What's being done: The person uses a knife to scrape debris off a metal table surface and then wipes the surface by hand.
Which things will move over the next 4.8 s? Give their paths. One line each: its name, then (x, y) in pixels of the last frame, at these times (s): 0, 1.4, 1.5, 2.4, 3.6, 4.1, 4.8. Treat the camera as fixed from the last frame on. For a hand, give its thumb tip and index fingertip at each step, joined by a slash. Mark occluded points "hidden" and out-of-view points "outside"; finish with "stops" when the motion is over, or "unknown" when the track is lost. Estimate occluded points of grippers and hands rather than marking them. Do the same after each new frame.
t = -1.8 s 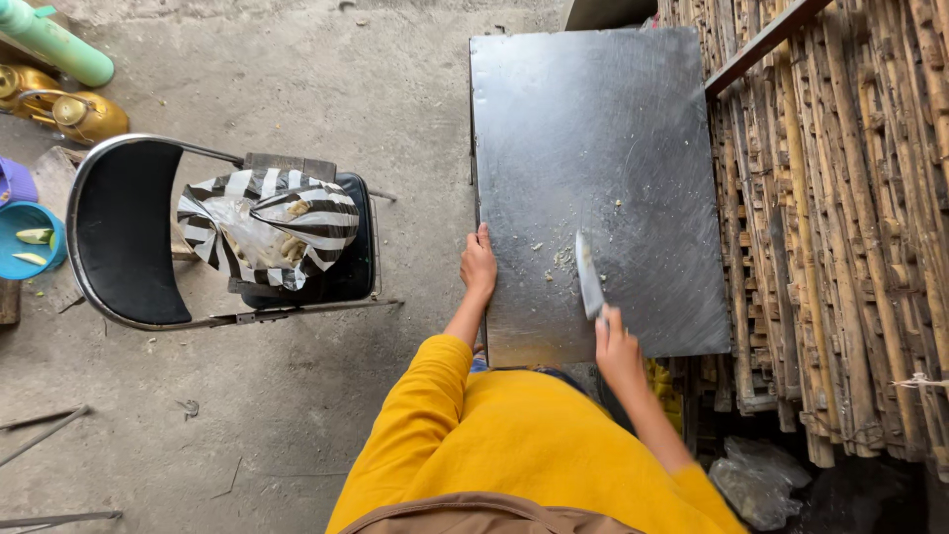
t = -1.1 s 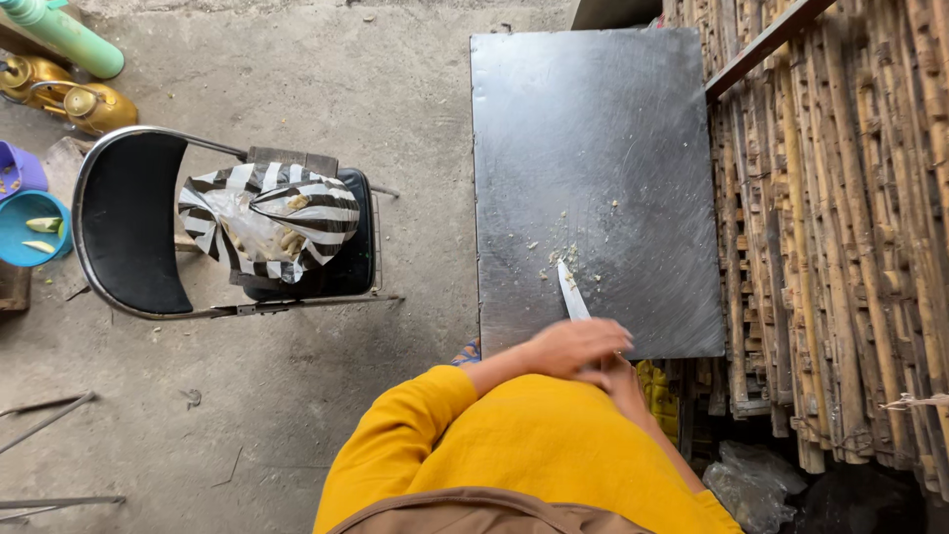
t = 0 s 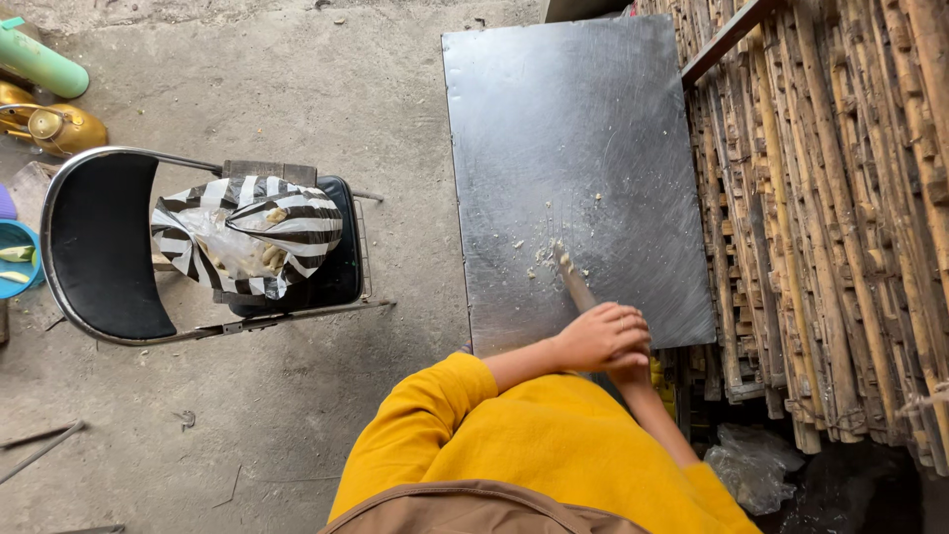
kitchen knife: (580, 289) (568, 264) (567, 266) (594, 277) (568, 235) (556, 275) (568, 274)
left hand: (643, 364)/(645, 338) (487, 210)/(472, 195) stops
right hand: (598, 323)/(607, 323) (584, 285)/(592, 289) (584, 290)/(591, 294) (610, 297)/(615, 306) (582, 249)/(589, 255) (575, 294)/(583, 299) (585, 297)/(593, 306)

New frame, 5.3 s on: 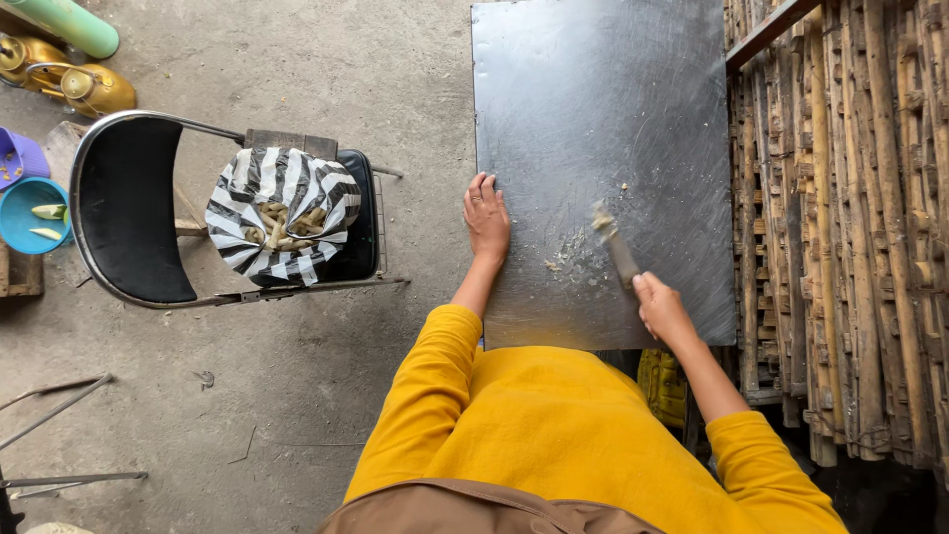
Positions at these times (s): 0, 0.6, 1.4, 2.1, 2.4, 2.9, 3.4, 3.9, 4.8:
kitchen knife: (623, 258) (584, 297) (623, 289) (576, 328) (577, 323) (686, 278) (590, 298) (670, 247) (584, 232)
left hand: (499, 194)/(490, 177) (499, 194)/(490, 177) (500, 195)/(492, 178) (500, 192)/(495, 175) (500, 190)/(496, 174) (494, 177)/(484, 161) (486, 176)/(482, 161) (481, 174)/(473, 164) (473, 177)/(480, 188)
right hand: (633, 281)/(634, 301) (608, 308)/(604, 320) (635, 329)/(626, 336) (607, 345)/(606, 352) (603, 337)/(602, 350) (666, 319)/(673, 312) (626, 317)/(629, 313) (643, 302)/(639, 307) (616, 252)/(620, 249)

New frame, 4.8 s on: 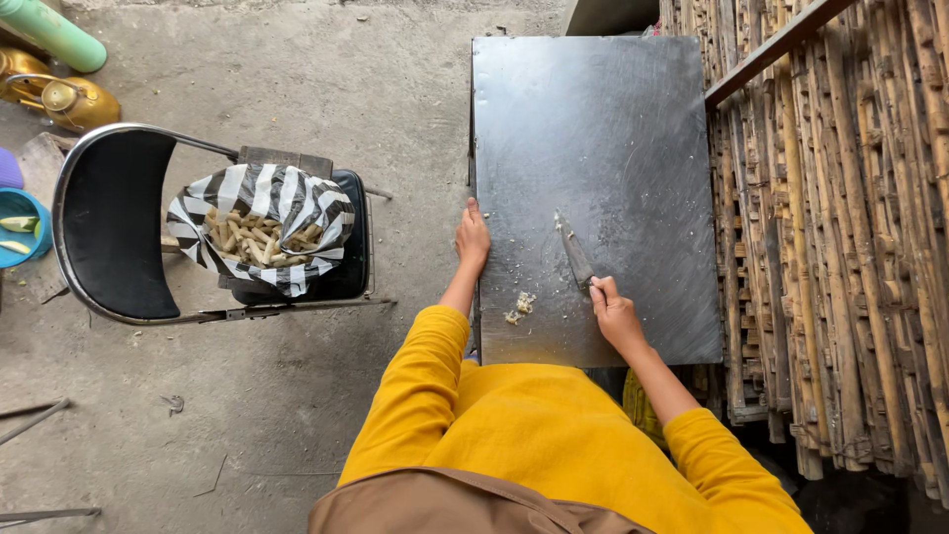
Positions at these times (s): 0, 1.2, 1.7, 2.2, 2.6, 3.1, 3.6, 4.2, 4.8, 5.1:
kitchen knife: (577, 258) (585, 221) (531, 261) (591, 221) (575, 247) (600, 219) (552, 252) (562, 265) (504, 312) (522, 225)
left hand: (471, 202)/(476, 213) (470, 203)/(475, 215) (471, 203)/(476, 214) (470, 203)/(474, 214) (470, 200)/(475, 210) (471, 200)/(476, 211) (470, 197)/(476, 209) (470, 193)/(477, 207) (439, 169)/(440, 172) (447, 199)/(452, 195)
right hand: (607, 278)/(610, 275) (599, 254)/(601, 254) (571, 262)/(571, 257) (601, 262)/(606, 260) (609, 264)/(610, 261) (606, 256)/(609, 257) (591, 265)/(592, 260) (585, 298)/(585, 291) (544, 312)/(542, 302) (545, 260)/(547, 252)

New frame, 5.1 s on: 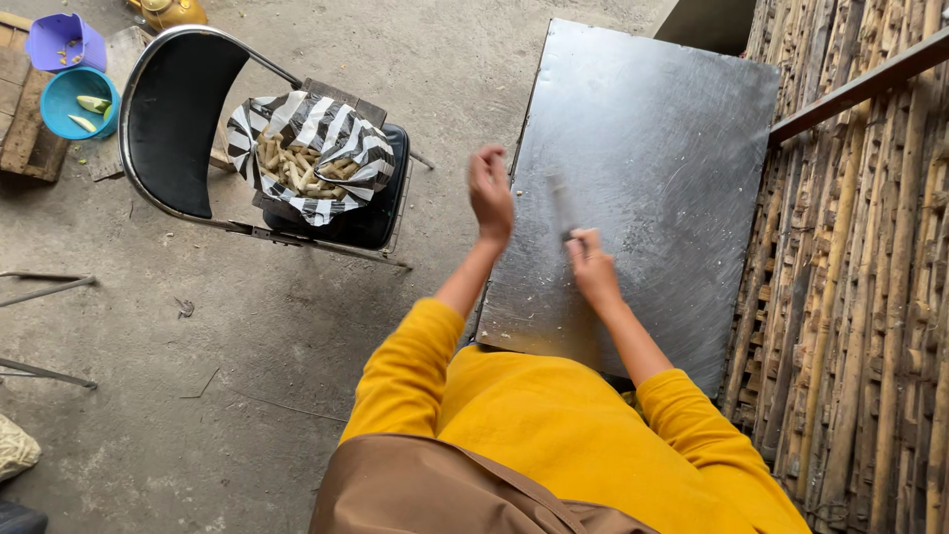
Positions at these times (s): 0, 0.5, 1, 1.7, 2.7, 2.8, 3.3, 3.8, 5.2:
kitchen knife: (562, 211) (700, 268) (669, 290) (649, 295) (616, 347) (679, 328) (657, 315) (691, 326) (680, 282)
left hand: (499, 161)/(503, 159) (564, 339)/(552, 293) (454, 307)/(427, 289) (500, 285)/(500, 290) (492, 286)/(494, 285) stops
right hand: (576, 250)/(580, 244) (679, 308)/(688, 305) (656, 328)/(670, 321) (627, 343)/(636, 336) (631, 377)/(638, 366) (651, 375)/(658, 370) (662, 353)/(668, 349) (674, 359)/(678, 352) (664, 323)/(670, 317)

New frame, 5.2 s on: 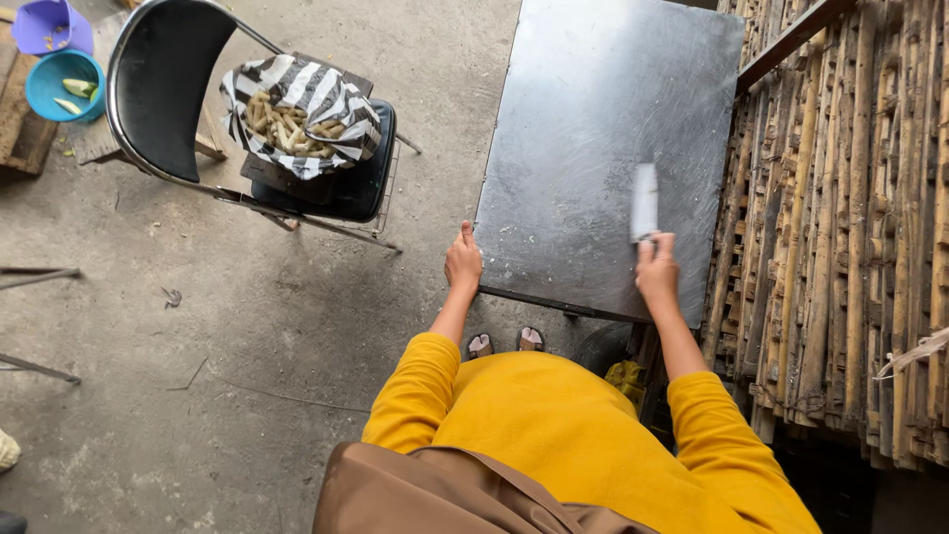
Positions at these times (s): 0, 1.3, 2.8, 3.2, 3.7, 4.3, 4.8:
kitchen knife: (645, 208) (601, 185) (599, 189) (568, 215) (569, 211) (590, 231) (556, 271)
right hand: (633, 248)/(639, 244) (601, 225)/(607, 218) (599, 229)/(605, 220) (597, 237)/(604, 227) (581, 247)/(586, 238) (604, 261)/(608, 248) (584, 289)/(586, 272)

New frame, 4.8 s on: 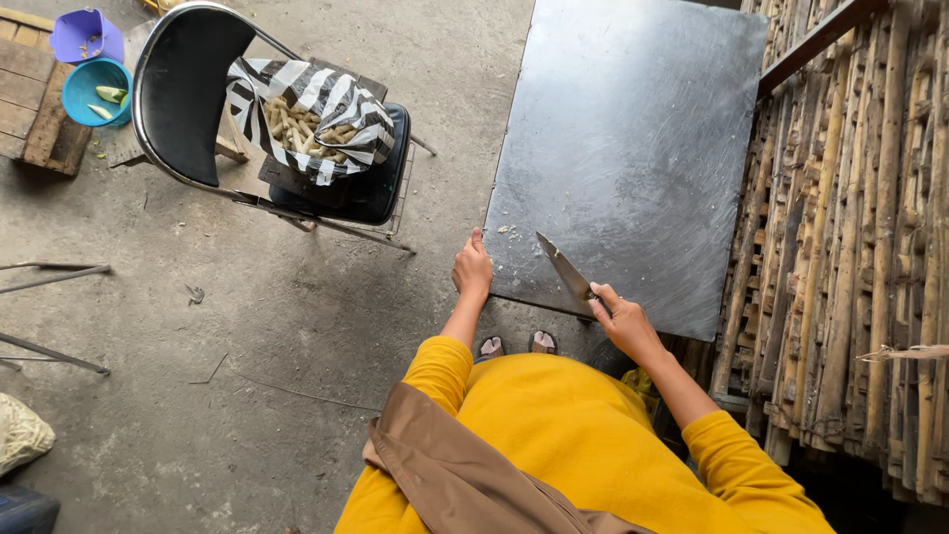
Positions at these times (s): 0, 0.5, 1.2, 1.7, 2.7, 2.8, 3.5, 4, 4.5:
kitchen knife: (569, 273) (596, 254) (579, 257) (589, 259) (605, 244) (595, 255) (584, 246) (601, 222) (567, 227)
right hand: (598, 291)/(600, 274) (600, 279)/(606, 269) (594, 298)/(588, 291) (603, 292)/(604, 280) (605, 282)/(609, 277) (604, 288)/(608, 284) (608, 273)/(614, 263) (610, 251)/(616, 242) (597, 240)/(602, 231)

